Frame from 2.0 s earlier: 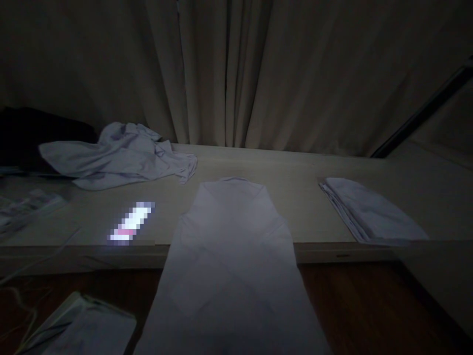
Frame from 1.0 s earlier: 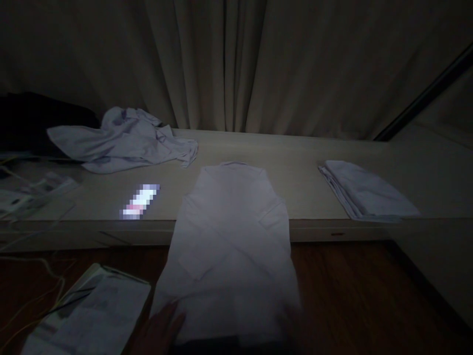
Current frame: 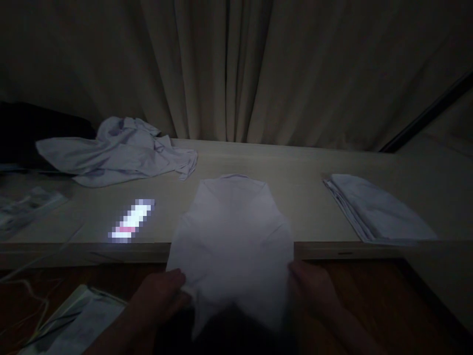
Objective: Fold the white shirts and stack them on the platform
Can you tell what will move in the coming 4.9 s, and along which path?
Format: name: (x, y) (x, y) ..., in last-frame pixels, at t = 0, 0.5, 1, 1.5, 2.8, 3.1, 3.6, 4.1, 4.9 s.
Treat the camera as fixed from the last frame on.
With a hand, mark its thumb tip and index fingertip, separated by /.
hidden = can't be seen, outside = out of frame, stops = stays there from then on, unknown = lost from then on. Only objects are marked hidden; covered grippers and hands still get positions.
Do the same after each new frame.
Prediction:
white shirt: (232, 248) (234, 235) (235, 236) (232, 236) (233, 237) (231, 238) (232, 251) (232, 250) (231, 222)
left hand: (183, 290)/(181, 290) (201, 243)/(209, 235) (201, 235)/(198, 228) (180, 235)/(170, 236) (163, 289)/(181, 273) (157, 284)/(173, 275) (151, 299)/(169, 284) (162, 285)/(170, 268) (188, 208)/(185, 214)
right hand: (292, 275)/(291, 277) (266, 247)/(264, 246) (229, 252)/(231, 253) (236, 244)/(237, 249) (295, 287)/(285, 267) (298, 276)/(287, 261) (307, 293)/(299, 274) (305, 274)/(300, 263) (289, 214)/(289, 216)

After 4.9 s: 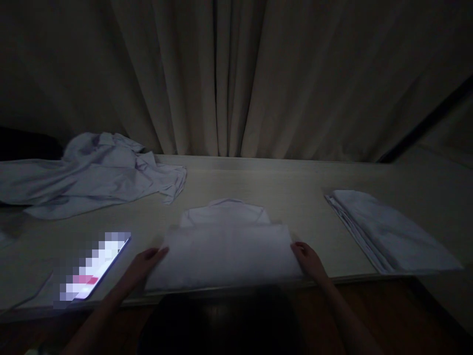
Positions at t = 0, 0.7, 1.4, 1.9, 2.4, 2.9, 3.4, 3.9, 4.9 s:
white shirt: (225, 250) (225, 249) (223, 261) (225, 239) (221, 241) (220, 261) (227, 252) (226, 244) (223, 255)
left hand: (169, 247)/(166, 254) (148, 280)/(159, 262) (133, 290)/(138, 277) (183, 245)/(181, 230) (188, 272)/(197, 253) (174, 294)/(191, 276) (185, 218)/(191, 207) (203, 243)/(211, 235) (210, 284)/(209, 268)
right hand: (293, 244)/(293, 244) (303, 269)/(294, 256) (310, 270)/(307, 263) (278, 227)/(282, 216) (256, 263)/(251, 244) (269, 274)/(261, 265) (268, 213)/(261, 203) (251, 246)/(246, 240) (249, 260)/(252, 260)

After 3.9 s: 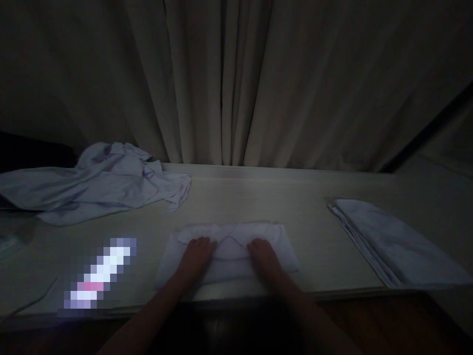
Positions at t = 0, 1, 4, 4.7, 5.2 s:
white shirt: (229, 253) (227, 265) (208, 300) (224, 253) (231, 263)
left hand: (207, 253)/(214, 244) (214, 296)/(213, 278) unknown
right hand: (255, 256)/(249, 250) (253, 271)/(255, 270) (232, 303)/(229, 288) (242, 259)/(240, 261) (253, 275)/(251, 276)

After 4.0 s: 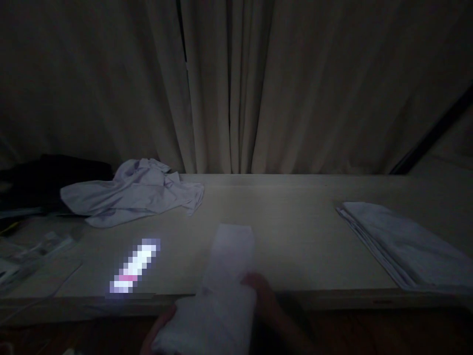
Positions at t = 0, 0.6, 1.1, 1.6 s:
white shirt: (223, 291) (236, 251) (242, 260) (239, 280)
right hand: (245, 294)/(241, 282) (253, 256)/(251, 259) (263, 270)/(262, 273) (265, 292)/(262, 296)

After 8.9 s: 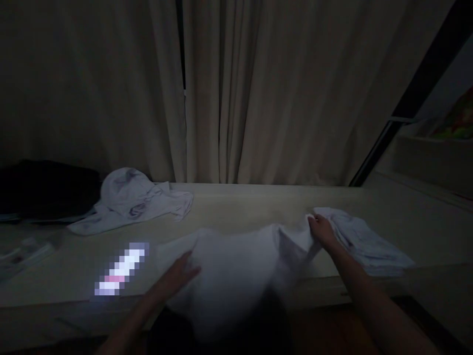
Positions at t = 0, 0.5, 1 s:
white collared shirt: (233, 271) (242, 264) (242, 233)
right hand: (309, 216)/(308, 220) (320, 216)/(319, 219) (317, 207)/(319, 202)

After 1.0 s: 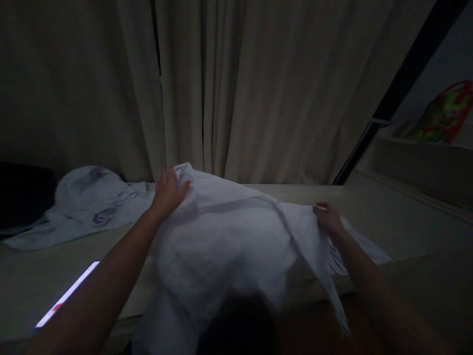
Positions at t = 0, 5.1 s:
white collared shirt: (225, 247) (211, 301)

